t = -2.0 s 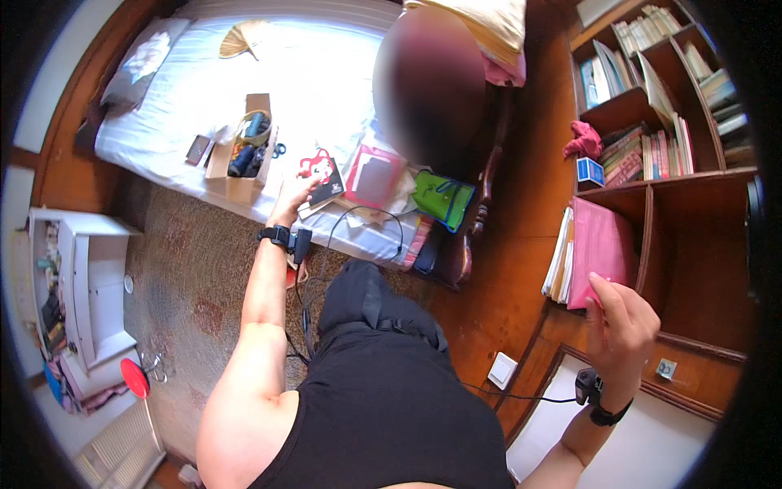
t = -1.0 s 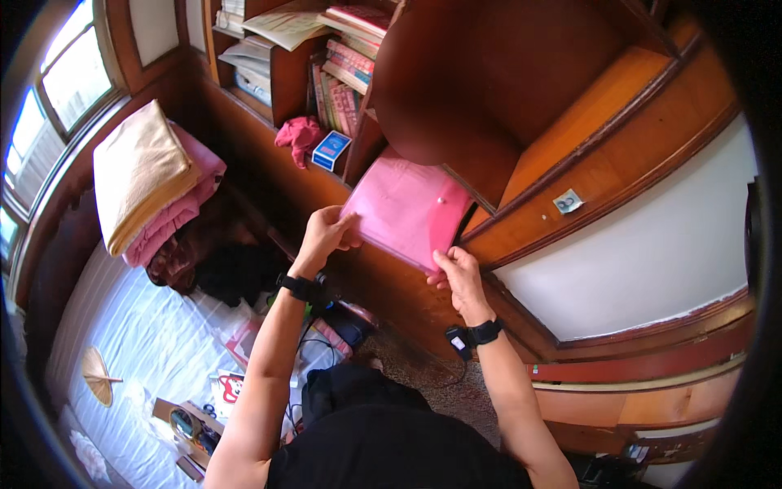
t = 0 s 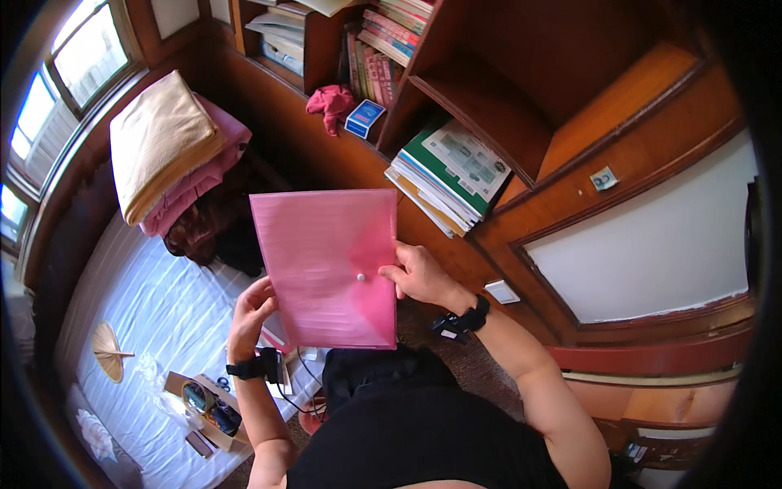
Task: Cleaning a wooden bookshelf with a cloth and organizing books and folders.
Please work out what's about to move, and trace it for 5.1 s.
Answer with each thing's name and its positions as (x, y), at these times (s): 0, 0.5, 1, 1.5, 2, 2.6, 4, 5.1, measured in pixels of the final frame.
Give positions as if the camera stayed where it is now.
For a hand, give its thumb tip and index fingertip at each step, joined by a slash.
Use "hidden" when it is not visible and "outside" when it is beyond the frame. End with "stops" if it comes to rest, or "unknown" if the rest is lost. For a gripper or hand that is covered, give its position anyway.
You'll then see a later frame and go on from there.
pink plastic snap folder: (330, 269) (383, 266) (396, 246) (440, 183) (461, 175) (461, 175) (422, 206) (361, 263)
stack of books and papers: (448, 175) (448, 175) (448, 175) (448, 175) (448, 175) (431, 166) hidden (443, 180)
left hand: (278, 301)/(284, 279) (321, 306)/(323, 281) (323, 273)/(324, 249) (383, 162)/(393, 147) (439, 143)/(418, 140) (414, 145)/(416, 150) (397, 154)/(411, 184) (320, 291)/(324, 279)
right hand: (382, 271)/(374, 253) (430, 266)/(426, 263) (444, 251)/(439, 247) (488, 237)/(476, 229) (501, 233)/(462, 248) (503, 221)/(455, 228) (476, 248)/(434, 250) (421, 272)/(395, 266)

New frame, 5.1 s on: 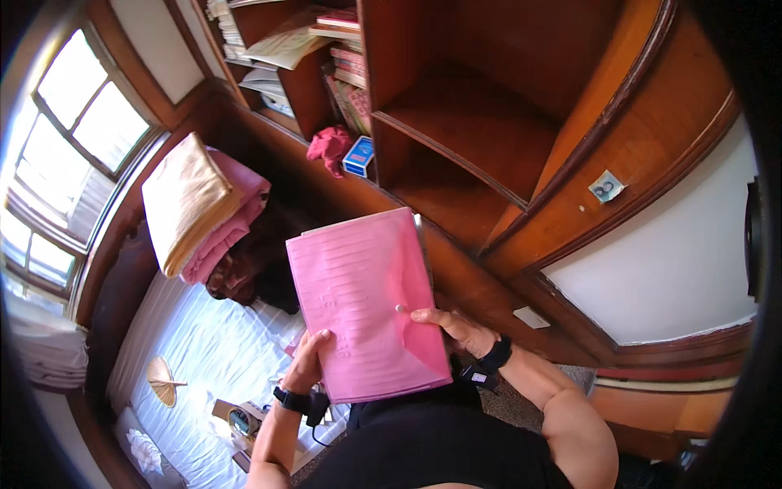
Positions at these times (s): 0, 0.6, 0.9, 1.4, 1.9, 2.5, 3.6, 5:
pink plastic snap folder: (367, 306) (339, 153) (354, 85) (366, 66) (371, 62) (467, 55) (511, 30) (515, 19)
stack of books and papers: (418, 222) (286, 9) outside outside outside (370, 30) (442, 25) (447, 36)
left hand: (329, 334)/(339, 320) (308, 273)/(319, 211) (312, 190)/(330, 142) (326, 149)/(344, 119) (348, 164)/(341, 130) (425, 121)/(350, 58) (479, 100)/(387, 50) (422, 151)/(355, 81)
right hand: (418, 315)/(400, 306) (451, 245)/(436, 86) (454, 146)/(456, 22) (429, 86)/(439, 7) (471, 74)/(519, 37) (454, 118)/(516, 79) (506, 50)/(510, 53) (492, 21)/(512, 21)

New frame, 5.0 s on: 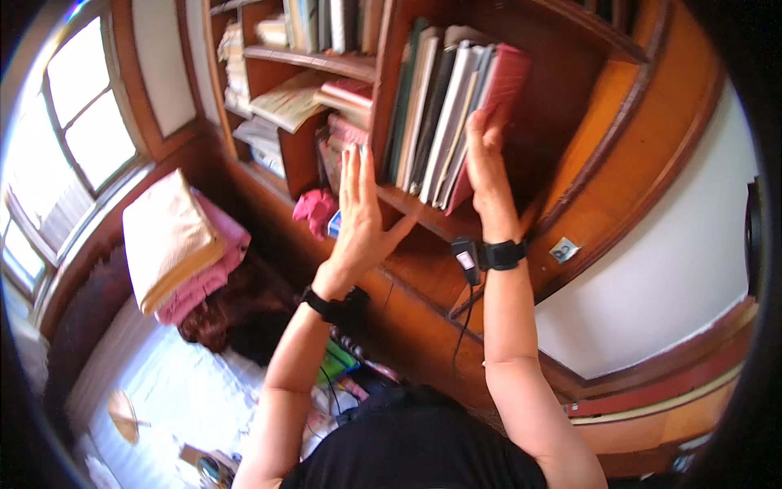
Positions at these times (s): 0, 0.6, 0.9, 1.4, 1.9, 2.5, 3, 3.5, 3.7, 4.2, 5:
pink plastic snap folder: (497, 104) (492, 147) stops
stack of books and papers: (440, 116) (441, 140) stops
translucent white document pouch: hidden (285, 401) (285, 401) (285, 401) (288, 399) (286, 397) (265, 394) (255, 361) (323, 364) (305, 380) (287, 338)
left hand: (410, 216)/(363, 151) (213, 441)/(205, 438) (283, 433)/(280, 437) (286, 400)/(269, 417) (290, 407)/(282, 412) (290, 407)/(290, 409) (266, 418)/(262, 407) (279, 395)/(265, 383) (299, 395)/(292, 377) (280, 388)/(281, 370) (267, 410)/(268, 394)
right hand: (481, 110)/(494, 104) (482, 103)/(514, 88) (481, 110)/(542, 97) (468, 150)/(525, 132) (481, 164)/(531, 145) (482, 166)/(522, 150) (477, 183)/(505, 157) (338, 321)/(339, 341) (329, 289)/(303, 340) (341, 343)/(314, 327) (333, 355)/(320, 304)

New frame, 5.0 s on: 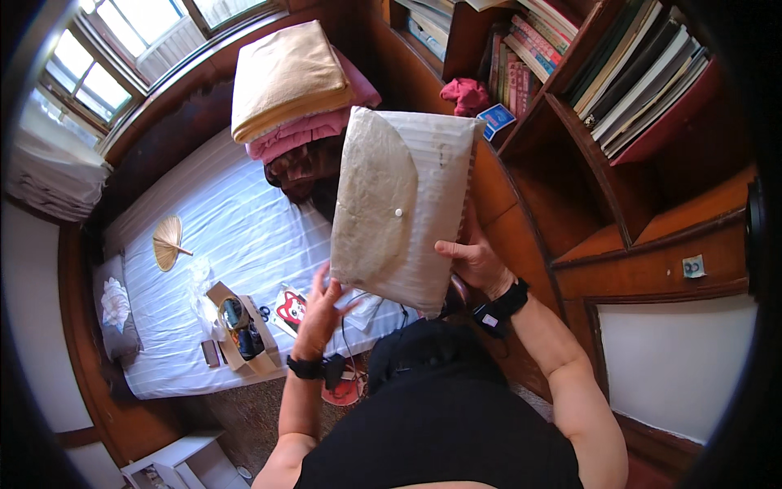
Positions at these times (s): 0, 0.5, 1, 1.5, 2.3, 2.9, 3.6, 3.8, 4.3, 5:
translucent white document pouch: (401, 208) (400, 172) (369, 239) (388, 231) (526, 174) (630, 85) (664, 110) (662, 100) hidden hidden
left hand: (330, 280)/(336, 264) (343, 228)/(381, 215) (375, 193)/(409, 167) (405, 178)/(433, 159) (478, 267)/(485, 216) (620, 179)/(619, 151) (645, 163)/(631, 150) (644, 154)/(626, 148) (545, 272)/(557, 232) (599, 473)/(615, 465)
right hand: (437, 248)/(444, 190) (424, 255)/(455, 187) (436, 266)/(463, 244) (458, 281)/(494, 254) (622, 228)/(620, 176) (663, 351)/(669, 303) (639, 378)/(635, 367) (652, 428)/(647, 413) (617, 471)/(620, 452) outside

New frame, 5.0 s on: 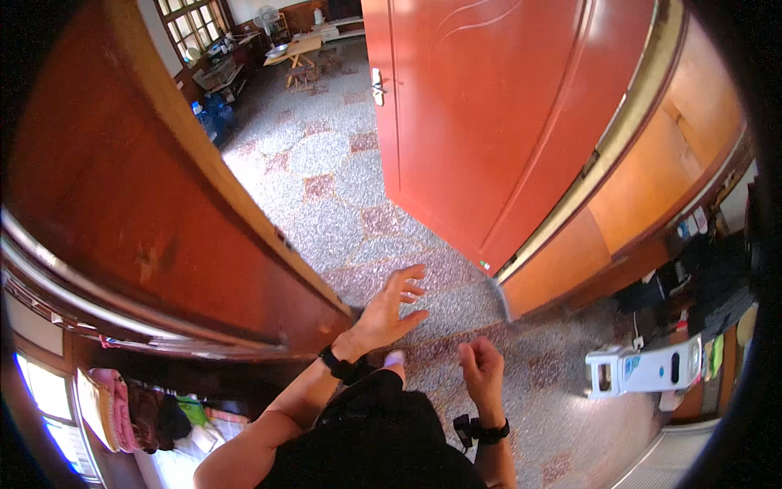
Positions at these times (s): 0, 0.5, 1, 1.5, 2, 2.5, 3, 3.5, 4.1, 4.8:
left hand: (421, 311)/(419, 277) (446, 205)/(449, 193) (338, 128)/(338, 122) (220, 196)/(214, 196) (236, 87)/(234, 83) (207, 107)/(204, 106) (219, 44)/(220, 38) (228, 15)/(227, 12) (230, 13)/(229, 10) (241, 11)/(242, 7)
right hand: (458, 350)/(460, 359) (504, 231)/(506, 230) (382, 134)/(380, 135) (277, 105)/(275, 108) (279, 78)/(279, 79) (233, 72)/(231, 74) (243, 53)/(243, 54) (240, 47)/(240, 49) (251, 41)/(251, 42) (261, 41)/(263, 42)

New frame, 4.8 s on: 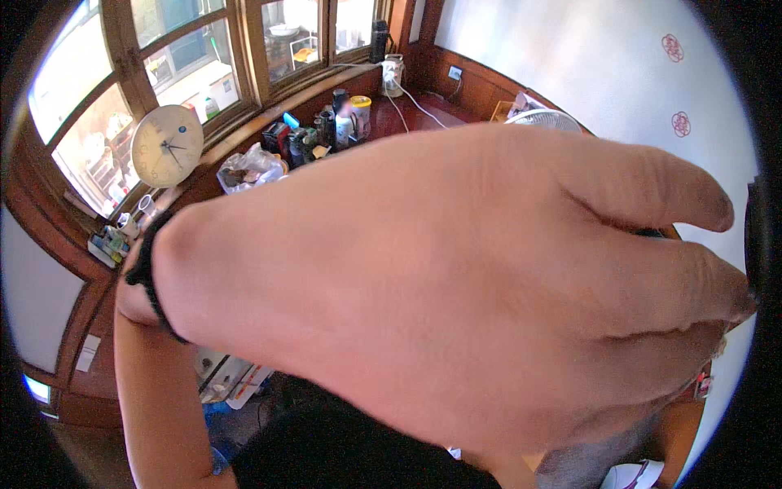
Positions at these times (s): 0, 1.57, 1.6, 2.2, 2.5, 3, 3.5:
left hand: (604, 319)/(688, 325) (566, 113)/(593, 95) (566, 112)/(592, 94) (548, 98)/(574, 77) (560, 103)/(586, 81) (555, 100)/(582, 76) (394, 195)/(356, 171)
right hand: (469, 273)/(474, 268) (449, 218)/(454, 221) (449, 218)/(453, 221) (443, 213)/(448, 219) (448, 212)/(453, 219) (468, 223)/(465, 236) (447, 230)/(445, 248)

